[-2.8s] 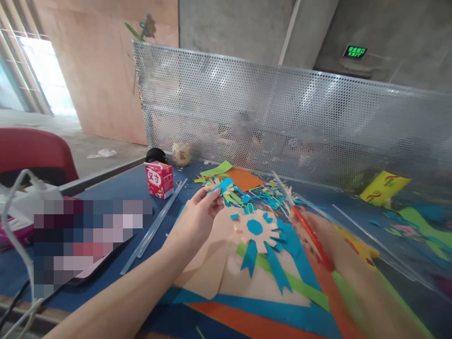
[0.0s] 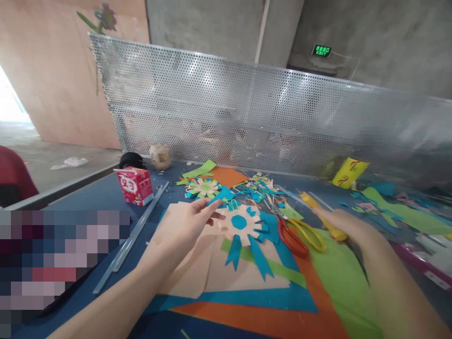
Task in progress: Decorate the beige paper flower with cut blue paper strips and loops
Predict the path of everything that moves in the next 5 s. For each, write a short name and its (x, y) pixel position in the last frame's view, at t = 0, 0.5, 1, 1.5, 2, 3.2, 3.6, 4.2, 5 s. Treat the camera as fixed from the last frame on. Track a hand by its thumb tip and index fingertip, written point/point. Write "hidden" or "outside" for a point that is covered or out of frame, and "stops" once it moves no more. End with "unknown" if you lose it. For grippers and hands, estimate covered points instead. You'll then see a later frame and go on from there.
yellow hot glue gun: (323, 215) (293, 198) (292, 202) (292, 202) (292, 201) hidden (332, 216) (333, 229) (333, 229)
beige paper flower with blue center: (239, 222) (239, 222) (239, 222) (239, 222) (239, 222) (239, 222) (239, 222) (239, 222) (229, 226)
blue paper strip: (220, 196) (236, 217) (234, 218) (234, 217) (233, 219) (224, 198) (226, 203) (225, 200) (208, 205)
left hand: (218, 206)/(220, 209) (236, 218)/(235, 231) (233, 217)/(233, 230) (233, 218)/(232, 231) (236, 220)/(236, 235) (220, 200)/(223, 218) (222, 207)/(222, 223) (218, 206)/(218, 220) (211, 208)/(211, 205)
right hand: (310, 208)/(319, 220) (285, 213)/(299, 207) (286, 217)/(297, 209) (289, 215)/(298, 210) (290, 214)/(297, 209) unknown

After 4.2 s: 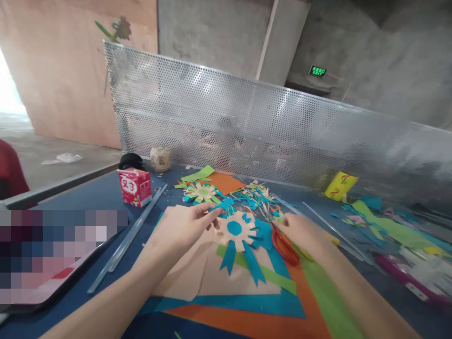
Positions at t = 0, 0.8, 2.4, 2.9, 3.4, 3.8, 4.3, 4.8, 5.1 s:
beige paper flower with blue center: (234, 228) (227, 230) (250, 214) (253, 210) (249, 211) stops
blue paper strip: (223, 205) (206, 209) (222, 216) stops
left hand: (217, 211)/(215, 225) (209, 212)/(209, 210) (218, 216)/(221, 220) (215, 216)/(215, 221) (212, 217)/(215, 221) (216, 215)/(218, 219) stops
right hand: (278, 222)/(284, 228) (247, 227)/(251, 223) (266, 211)/(266, 208) (264, 210)/(264, 213) unknown

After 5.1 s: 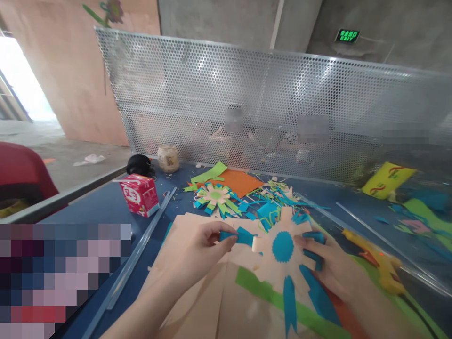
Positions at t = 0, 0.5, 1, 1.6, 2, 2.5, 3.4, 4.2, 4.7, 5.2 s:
blue paper strip: (240, 236) (239, 236) (240, 237) (239, 240) (240, 243) (240, 248) (241, 250) (243, 251) (243, 252) (241, 254)
left hand: (237, 236)/(237, 237) (238, 235)/(238, 237) (238, 238)/(242, 240) (240, 242)/(245, 248) (243, 246)/(248, 247) (242, 248)/(249, 249) (249, 252)/(253, 250) (251, 255)/(262, 254) (252, 255)/(262, 254) (253, 264)/(255, 253)

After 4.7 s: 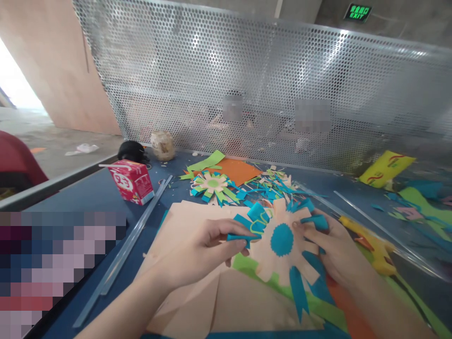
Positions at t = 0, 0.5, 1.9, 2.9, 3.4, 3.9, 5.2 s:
beige paper flower with blue center: (281, 239) (280, 239) (271, 243) (272, 242) (271, 244) (270, 244) (280, 235)
blue paper strip: (240, 238) (237, 240) (226, 238) (227, 240) (226, 240) (226, 238) (236, 227)
left hand: (249, 241)/(259, 240) (250, 250)/(252, 240) (252, 243)/(249, 248) (255, 246)/(240, 257) (253, 249)/(240, 248) (249, 248)/(229, 240) (256, 251)/(242, 193)
right hand: (295, 222)/(304, 221) (292, 221)/(297, 219) (289, 228)/(292, 219) (293, 231)/(295, 213) (292, 232)/(295, 220) (292, 233)/(296, 222) (299, 222)/(304, 213)

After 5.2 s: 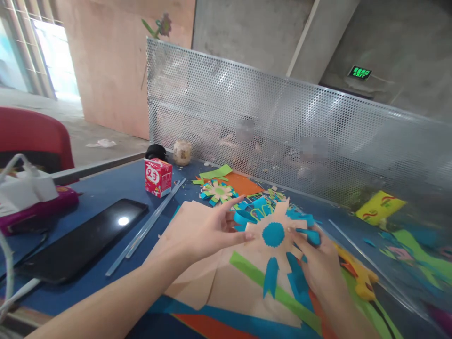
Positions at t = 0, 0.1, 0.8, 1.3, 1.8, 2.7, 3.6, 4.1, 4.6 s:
red and yellow scissors: hidden hidden hidden hidden hidden (329, 274) (302, 255) (311, 251) hidden
beige paper flower with blue center: (273, 234) (274, 235) (290, 221) (354, 241) (311, 242) (259, 227) (239, 245) (236, 248) (236, 248)
blue paper strip: (241, 220) (240, 221) (284, 213) (310, 208) (275, 192) (227, 199) (214, 203) (209, 225) (201, 224)
left hand: (254, 237)/(248, 197) (255, 232)/(249, 197) (218, 191)/(217, 194) (234, 210)/(233, 217) (264, 253)/(254, 205) (245, 210)/(234, 200) (228, 201)/(229, 194) (218, 204)/(214, 194) (198, 212)/(207, 200)
right hand: (290, 227)/(295, 223) (289, 228)/(295, 224) (294, 224)/(296, 222) (332, 229)/(329, 215) (304, 226)/(303, 223) (279, 235)/(280, 224) (306, 258)/(309, 264) (312, 255)/(321, 261) unknown

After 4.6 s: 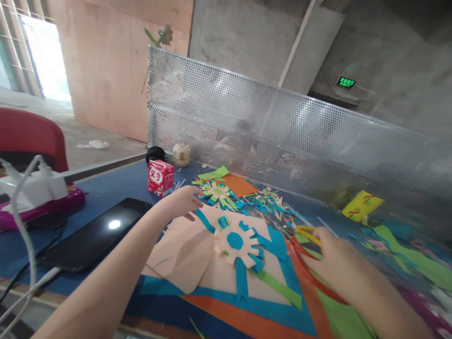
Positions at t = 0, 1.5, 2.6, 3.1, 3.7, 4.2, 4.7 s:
red and yellow scissors: hidden (241, 245) (239, 211) (238, 210) (240, 212) (256, 210) (291, 247)
left hand: (200, 208)/(208, 198) (203, 213)/(209, 196) (206, 208)/(218, 198) (206, 207)/(218, 198) (206, 208)/(218, 198) (209, 197)/(216, 186) (247, 209)/(249, 206)

